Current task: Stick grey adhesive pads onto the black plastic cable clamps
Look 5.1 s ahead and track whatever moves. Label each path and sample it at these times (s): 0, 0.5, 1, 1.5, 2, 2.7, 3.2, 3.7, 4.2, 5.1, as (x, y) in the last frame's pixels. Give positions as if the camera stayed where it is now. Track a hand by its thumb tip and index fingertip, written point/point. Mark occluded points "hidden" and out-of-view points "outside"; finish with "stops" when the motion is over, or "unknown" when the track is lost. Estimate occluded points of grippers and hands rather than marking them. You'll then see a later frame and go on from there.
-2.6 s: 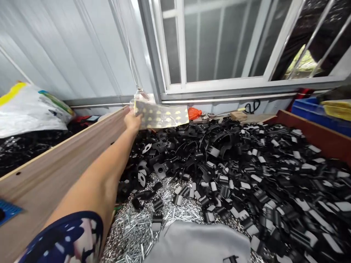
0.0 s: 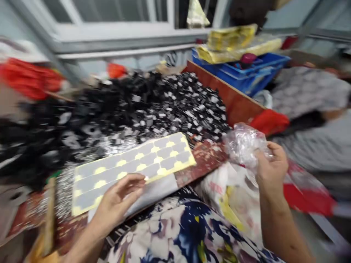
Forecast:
yellow backing sheet of grey pads: (132, 172) (132, 172) (141, 166) (144, 167) (139, 184) (60, 134) (155, 173) (159, 169) (155, 168) (152, 168)
black plastic cable clamp: hidden hidden hidden hidden hidden hidden hidden hidden (147, 107) (139, 162)
left hand: (143, 190)/(142, 184) (159, 184)/(155, 183) (137, 160)/(136, 149) (140, 161)/(141, 150) (141, 166)/(139, 156) (61, 159)/(59, 142) (129, 206)/(135, 199) (147, 178)/(145, 163) (146, 176)/(143, 161) (145, 163)/(140, 153)

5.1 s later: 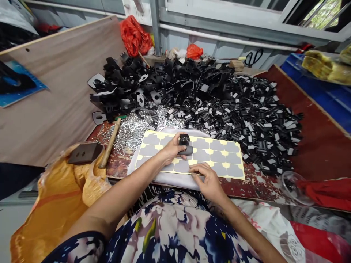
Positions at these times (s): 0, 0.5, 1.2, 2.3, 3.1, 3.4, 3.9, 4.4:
black plastic cable clamp: (185, 145) (186, 154) (182, 153) (84, 208) hidden hidden hidden hidden
black plastic cable clamp: hidden hidden hidden (190, 94) (167, 144) (166, 147) (173, 151) (172, 150)
grey adhesive pad: (182, 166) (187, 161) (185, 158) hidden hidden hidden hidden hidden
grey adhesive pad: hidden hidden hidden (162, 164) (162, 164) (177, 160) (174, 157) (174, 156)
left hand: (189, 148)/(187, 137) (180, 140)/(187, 141) (181, 148)/(184, 142) (91, 188)/(90, 177) (172, 144)/(169, 135) (168, 142)/(169, 136) (168, 142)/(175, 141) (169, 141)/(175, 140)
right hand: (193, 176)/(189, 176) (196, 157)/(199, 152) (191, 155)/(193, 151) (192, 102)/(189, 99) (175, 179)/(171, 178) (185, 159)/(189, 156) (182, 152)/(186, 151) (183, 153)/(185, 153)

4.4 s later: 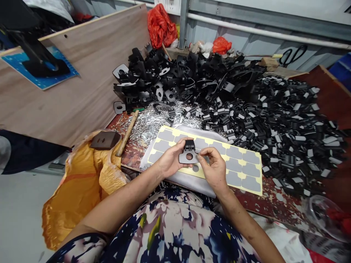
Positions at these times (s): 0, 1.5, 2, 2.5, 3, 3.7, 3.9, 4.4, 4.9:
black plastic cable clamp: hidden (233, 105) (186, 143) (185, 142) (193, 152) (191, 152) (192, 152) (190, 152) (183, 151)
grey adhesive pad: (198, 155) (198, 155) (199, 155) (203, 174) (193, 158) (191, 157) (192, 157) (190, 157) (186, 158)
left hand: (187, 141)/(192, 140) (185, 144)/(187, 139) (193, 148)/(188, 136) (190, 145)/(185, 132) (190, 139)/(197, 139) (190, 143)/(195, 139) (190, 143)/(195, 140) (191, 145)/(194, 140) (190, 151)/(183, 140)
right hand: (199, 155)/(201, 155) (242, 100)/(238, 89) (211, 161)/(204, 153) (216, 169)/(214, 164) (204, 156)/(207, 151) (201, 156)/(201, 153) (201, 155)/(204, 152) (200, 155)/(201, 152) (195, 159)/(204, 144)

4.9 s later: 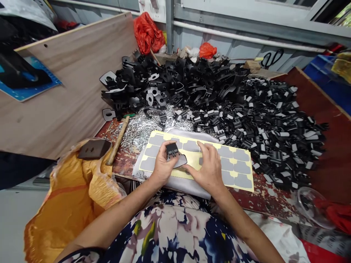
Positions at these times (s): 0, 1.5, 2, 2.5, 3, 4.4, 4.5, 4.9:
black plastic cable clamp: (175, 155) (162, 156) hidden hidden hidden hidden hidden hidden
black plastic cable clamp: hidden hidden (204, 98) (173, 135) (174, 137) (177, 147) (177, 148) (163, 144)
grey adhesive pad: (179, 161) (161, 162) hidden hidden hidden hidden hidden hidden
left hand: (182, 154)/(175, 143) (166, 151)/(165, 149) (173, 136)/(174, 134) (177, 129)/(174, 126) (179, 138)/(176, 129) (183, 149)/(178, 138) (183, 149)/(177, 139) (175, 150)/(166, 137)
right hand: (187, 161)/(195, 146) (193, 167)/(190, 152) (215, 102)/(209, 95) (183, 147)/(186, 147) (182, 162)/(178, 162) (186, 151)/(186, 148) (185, 153)/(183, 147) (200, 148)/(203, 139)

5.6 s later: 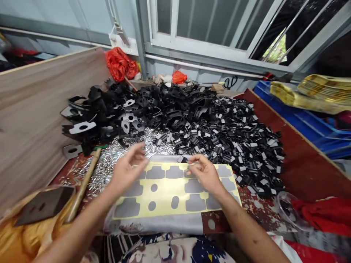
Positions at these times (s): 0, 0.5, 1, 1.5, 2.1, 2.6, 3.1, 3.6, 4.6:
black plastic cable clamp: hidden (196, 109) (168, 181) (157, 169) (155, 168) (166, 181) (165, 181) (162, 184) hidden
black plastic cable clamp: hidden hidden (134, 155) (134, 155) (134, 155) (134, 155) (134, 155) (134, 155) (140, 148)
grey adhesive pad: (174, 172) (174, 172) (174, 172) (174, 172) (175, 194) (170, 185) (167, 186) (166, 193) hidden
left hand: (149, 159)/(146, 146) (161, 178)/(163, 178) (171, 185)/(170, 167) (162, 169)/(156, 159) (161, 169)/(154, 160) (160, 170)/(167, 167) (158, 172)/(165, 168) (170, 183)/(160, 173) (116, 171)/(110, 162)
right hand: (190, 165)/(191, 162) (195, 111)/(195, 117) (183, 182)/(174, 181) (186, 179)/(180, 177) (190, 191)/(187, 190) (179, 180)/(178, 174) (177, 181)/(176, 177) (174, 187)/(170, 178) (143, 149)/(143, 143)

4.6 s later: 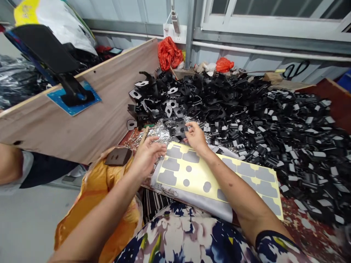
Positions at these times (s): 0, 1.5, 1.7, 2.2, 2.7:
black plastic cable clamp: (181, 131) (191, 158) (193, 160) stops
grey adhesive pad: (191, 156) (197, 166) (196, 167) (194, 166) (194, 169)
left hand: (166, 144)/(160, 137) (189, 148)/(192, 145) (190, 148)/(195, 147) (190, 149)/(195, 148) (202, 161)/(192, 150)
right hand: (183, 132)/(184, 127) (205, 163)/(208, 156) (205, 163)/(207, 158) (204, 162)/(205, 159) (202, 165)/(200, 159)

